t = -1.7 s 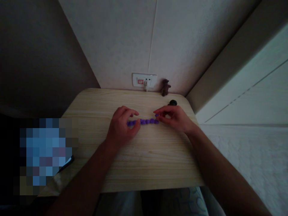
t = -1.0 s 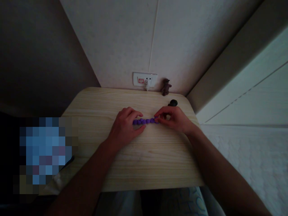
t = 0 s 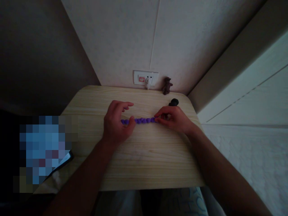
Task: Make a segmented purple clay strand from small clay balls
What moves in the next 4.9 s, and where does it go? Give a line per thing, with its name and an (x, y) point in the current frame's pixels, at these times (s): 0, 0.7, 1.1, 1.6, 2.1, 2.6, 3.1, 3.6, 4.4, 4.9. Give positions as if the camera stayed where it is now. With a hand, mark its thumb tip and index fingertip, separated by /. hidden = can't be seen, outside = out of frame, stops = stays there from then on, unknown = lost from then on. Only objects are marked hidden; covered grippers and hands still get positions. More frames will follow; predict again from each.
small purple clay ball: (156, 118) (155, 118) (155, 118) (156, 116) (158, 115) (159, 113) (157, 114) (157, 118) stops
left hand: (131, 116)/(133, 106) (145, 122)/(144, 109) (146, 122)/(145, 109) (146, 122)/(145, 109) (145, 121)/(144, 109) stops
right hand: (156, 120)/(155, 119) (156, 120)/(154, 119) (157, 119)/(153, 120) (157, 112)/(156, 112) (158, 111)/(154, 110) (155, 117)/(158, 114) (157, 117)/(154, 114) (157, 120)/(156, 119) stops

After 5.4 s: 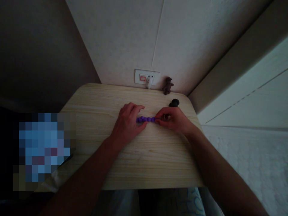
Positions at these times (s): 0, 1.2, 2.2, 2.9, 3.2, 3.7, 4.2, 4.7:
left hand: (144, 121)/(145, 109) (140, 107)/(138, 107) (104, 102)/(112, 105) (106, 104)/(113, 106) stops
right hand: (157, 121)/(155, 120) (141, 113)/(134, 105) (140, 97)/(146, 102) (135, 102)/(145, 101) (134, 97)/(135, 101) (127, 106)/(128, 110) (129, 114)/(126, 115) (129, 114)/(125, 114)

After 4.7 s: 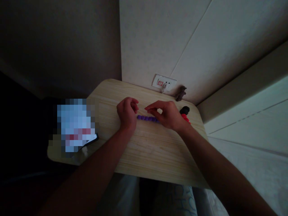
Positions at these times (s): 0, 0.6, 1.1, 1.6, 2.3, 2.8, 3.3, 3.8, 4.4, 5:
right hand: (149, 111)/(145, 111) (148, 116)/(144, 115) (148, 117)/(143, 118) (148, 117)/(145, 117) (148, 118)/(145, 119) (147, 118)/(145, 119) (148, 118)/(144, 119) (147, 118)/(144, 119) (147, 118)/(144, 119) (151, 115)/(149, 113)

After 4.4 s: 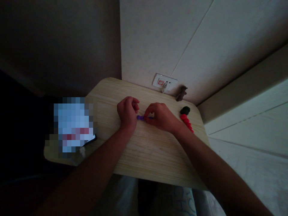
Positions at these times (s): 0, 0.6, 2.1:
left hand: (133, 100)/(138, 103) (133, 100)/(137, 103) (140, 121)/(138, 110)
right hand: (147, 118)/(144, 119) (151, 115)/(149, 113) (167, 125)/(167, 115)

